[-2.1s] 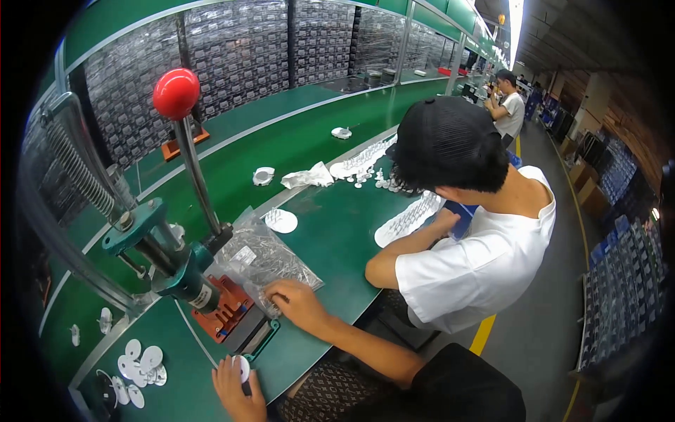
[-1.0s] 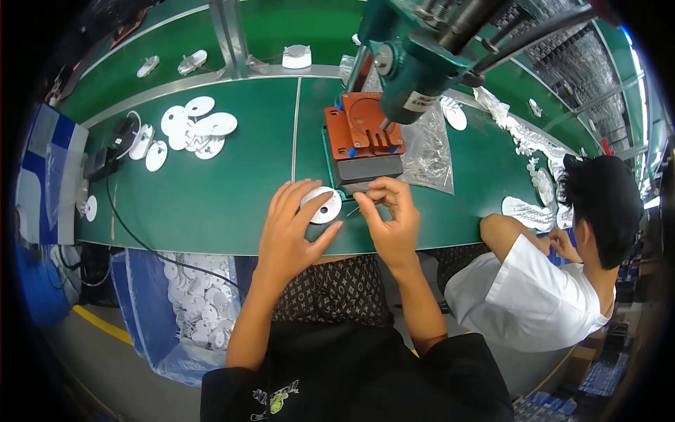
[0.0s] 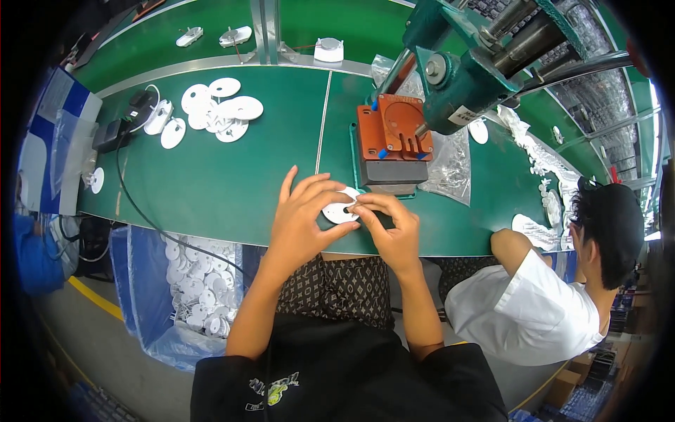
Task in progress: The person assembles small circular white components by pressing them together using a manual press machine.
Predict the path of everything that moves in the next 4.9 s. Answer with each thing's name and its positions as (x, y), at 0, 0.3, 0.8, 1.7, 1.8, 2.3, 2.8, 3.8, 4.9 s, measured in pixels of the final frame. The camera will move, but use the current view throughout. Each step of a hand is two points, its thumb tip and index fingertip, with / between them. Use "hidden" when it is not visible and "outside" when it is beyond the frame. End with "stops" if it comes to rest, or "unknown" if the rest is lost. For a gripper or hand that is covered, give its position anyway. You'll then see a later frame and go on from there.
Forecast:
white plastic disc: (342, 206) (341, 200) (343, 197) (392, 133) (394, 132) (391, 131) (406, 126) (483, 143) (485, 136)
white plastic disc: (242, 108) (242, 108) (242, 108) (242, 108) (242, 108) (242, 108) (242, 108) (248, 111) (350, 204)
press lever with red knob: (580, 68) (580, 68) (580, 68) (580, 68) (580, 68) (568, 77) (576, 154) (566, 73) (566, 73)
left hand: (354, 226)/(346, 202) (352, 220)/(343, 198) (351, 218)/(354, 197) (403, 154)/(400, 123) (409, 150)/(407, 119) (391, 153)/(393, 123) (399, 147)/(404, 105) (245, 131)/(242, 114) (335, 220)/(345, 211)
right hand: (358, 210)/(361, 198) (354, 207)/(358, 194) (390, 223)/(392, 208) (384, 215)/(390, 208) (389, 215)/(394, 208) unknown

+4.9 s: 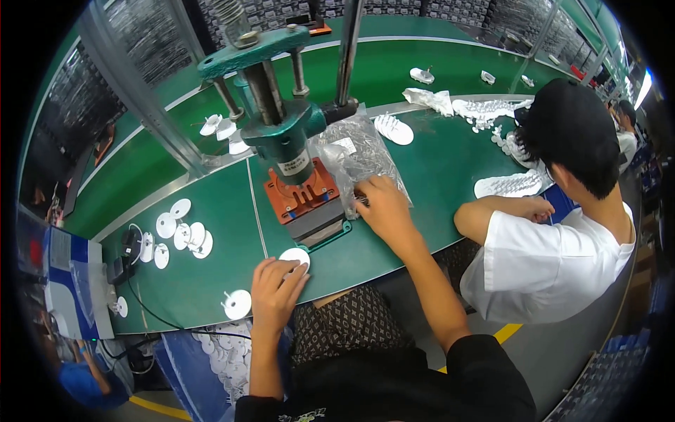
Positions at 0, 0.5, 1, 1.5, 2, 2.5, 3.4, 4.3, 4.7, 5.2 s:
white plastic disc: (294, 261) (281, 250) (306, 263) (310, 272) (309, 270) (306, 224) (296, 185) (335, 287) (422, 133) (407, 133)
white plastic disc: (237, 305) (237, 305) (237, 305) (237, 305) (237, 305) (237, 305) (237, 305) (237, 305) (237, 305) (253, 273)
press lever with red knob: (349, 47) (349, 47) (349, 47) (349, 47) (349, 47) (349, 47) (378, 80) (379, 26) stops
small metal pin: hidden hidden (336, 259) (315, 272) hidden hidden hidden hidden hidden hidden
left hand: (297, 277)/(298, 266) (272, 266)/(275, 251) (309, 286)/(302, 262) (324, 286)/(311, 271) (321, 288)/(310, 270) (317, 246)/(307, 229) (310, 205)/(289, 171) (331, 277)/(315, 251) (233, 304)/(210, 290) (264, 284)/(244, 267)
right hand: (357, 202)/(359, 193) (362, 193)/(366, 187) (341, 259)/(340, 248) (318, 273)/(315, 269) (314, 292)/(314, 278) (341, 251)/(339, 242) outside/(371, 8) (337, 271)/(338, 266) (408, 139)/(424, 130) (392, 142)/(409, 128)

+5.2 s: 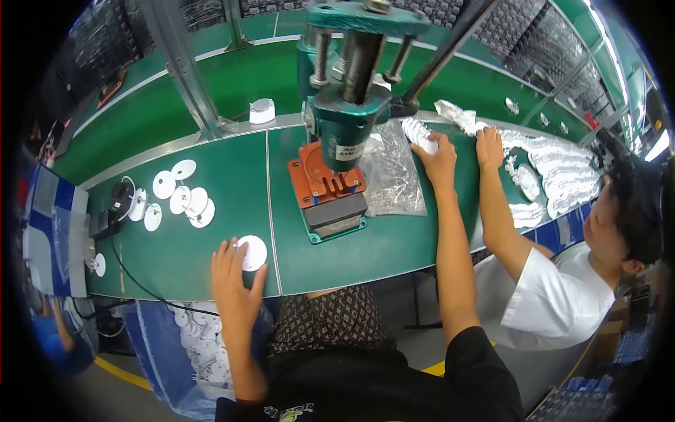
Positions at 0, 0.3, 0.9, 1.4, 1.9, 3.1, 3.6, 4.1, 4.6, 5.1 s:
white plastic disc: (251, 253) (254, 252) (236, 228) (283, 249) (299, 252) (292, 251) (336, 187) (319, 166) stops
press lever with red knob: (448, 44) (448, 44) (448, 44) (448, 44) (448, 44) (448, 44) (448, 44) (448, 44) (411, 74) (469, 153)
small metal pin: hidden hidden hidden (358, 234) (310, 261) hidden hidden hidden hidden hidden
left hand: (260, 267)/(243, 246) (262, 259)/(250, 245) (229, 227)/(242, 230) (277, 245)/(277, 241) (295, 247)/(290, 239) (281, 244)/(282, 239) (262, 242)/(281, 246) (268, 243)/(283, 249) (273, 242)/(284, 246) (317, 217)/(300, 182)
right hand: (412, 148)/(431, 139) (384, 200)/(391, 187) (367, 196)/(367, 190) (367, 231)/(354, 225) (320, 263)/(308, 260) (304, 277)/(299, 263) (344, 219)/(336, 200) (321, 221)/(319, 187) outside (563, 271)/(565, 224)

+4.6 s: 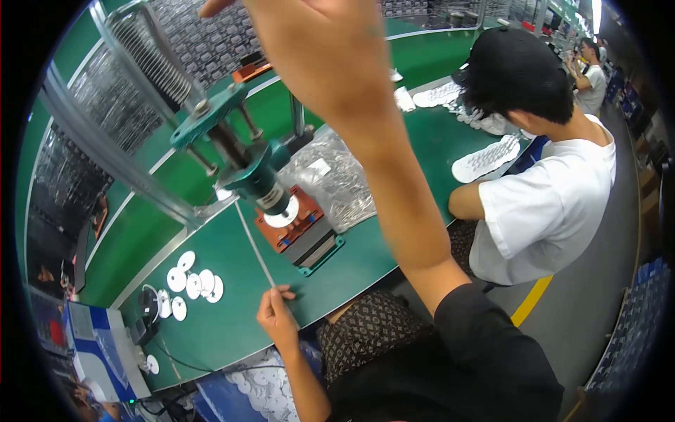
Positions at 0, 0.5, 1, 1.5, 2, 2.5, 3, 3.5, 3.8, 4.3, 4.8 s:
white plastic disc: (282, 212) (282, 212) (295, 206) (288, 217) (291, 329) (390, 148) (388, 147) (376, 149) stops
white plastic disc: (186, 261) (186, 261) (186, 261) (186, 261) (186, 261) (186, 261) (189, 255) (251, 271) (284, 284) (291, 289) (302, 292)
press lever with red knob: (296, 105) (358, 148) (299, 95) stops
small metal pin: hidden hidden hidden hidden hidden hidden hidden hidden hidden (350, 205) (345, 242)
left hand: (275, 288)/(288, 287) (297, 253)/(268, 232) (304, 229)/(281, 201) (295, 237)/(274, 209) (278, 344)/(287, 321) (205, 264)/(189, 251) (198, 262)/(185, 254) (265, 281)/(250, 268) (301, 293)/(281, 276) (295, 304)/(285, 288) (314, 305)/(299, 293)
right hand: (243, 1)/(234, 16) (499, 209)/(467, 162) (372, 234)/(369, 223) (353, 256)/(349, 253) (307, 333)/(299, 326) (383, 150)/(394, 139) (381, 157)/(389, 143) (368, 194)/(371, 197) (347, 218)/(345, 213) (348, 209)/(350, 208) (349, 246)/(343, 237)

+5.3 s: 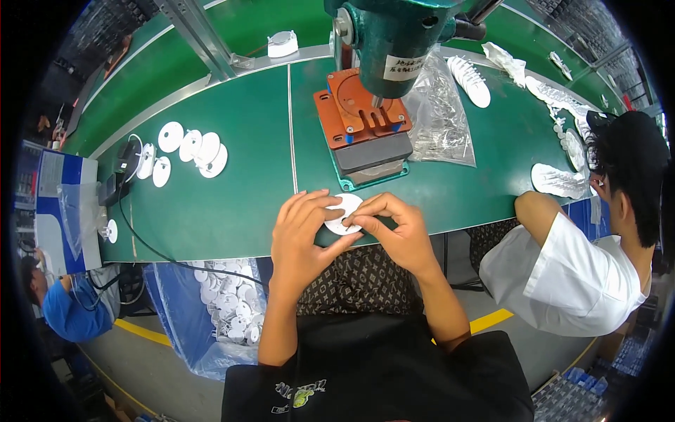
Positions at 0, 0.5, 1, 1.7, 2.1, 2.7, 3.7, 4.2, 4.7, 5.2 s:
white plastic disc: (344, 213) (343, 212) (365, 138) (371, 106) (377, 102) (376, 116) (505, 92) (477, 103) (484, 98) (484, 98)
white plastic disc: (190, 146) (190, 146) (190, 146) (190, 146) (190, 146) (190, 146) (190, 146) (190, 146) (196, 143) (198, 134)
press lever with red knob: (483, 11) (483, 11) (483, 11) (483, 11) (569, 99) outside stops
left hand: (354, 234)/(338, 215) (344, 233)/(338, 209) (349, 164)/(342, 141) (396, 131)/(369, 82) (389, 135)/(368, 78) (384, 135)/(369, 95) (316, 83)/(292, 67) (307, 91)/(293, 65) (188, 157)/(188, 141) (194, 151)/(193, 137)
right hand: (358, 219)/(360, 216) (334, 240)/(343, 222) (374, 199)/(374, 187) unknown

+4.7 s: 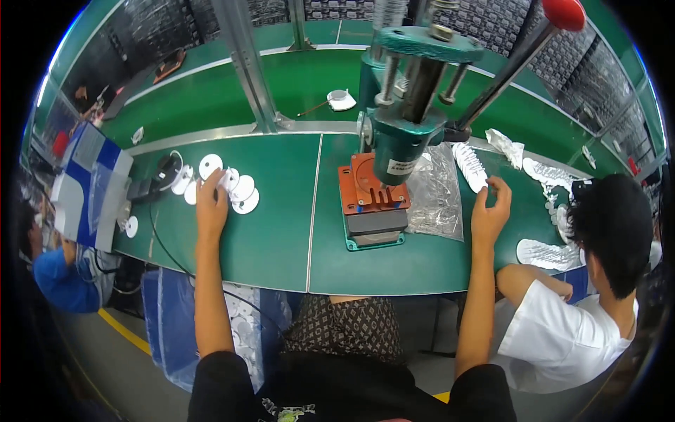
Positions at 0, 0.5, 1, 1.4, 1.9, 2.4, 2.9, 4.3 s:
white plastic disc: (228, 180) (230, 173) (217, 193) (318, 251) (328, 264) (328, 266) (327, 265) (317, 247)
small metal pin: hidden hidden hidden (414, 249) (352, 263) (342, 267) (340, 264) hidden
left hand: (218, 190)/(221, 176) (224, 187)/(225, 174) (204, 191)/(202, 187) (306, 232)/(310, 227) (319, 248)/(322, 242) (322, 252)/(323, 244) (321, 252)/(321, 245) (315, 245)/(312, 230)
right hand: (481, 188)/(488, 179) (412, 208)/(412, 199) (398, 219)/(400, 209) (428, 245)/(419, 238) (358, 264)/(356, 256) (343, 269)/(349, 265) (343, 265)/(348, 262) (364, 257)/(366, 251)

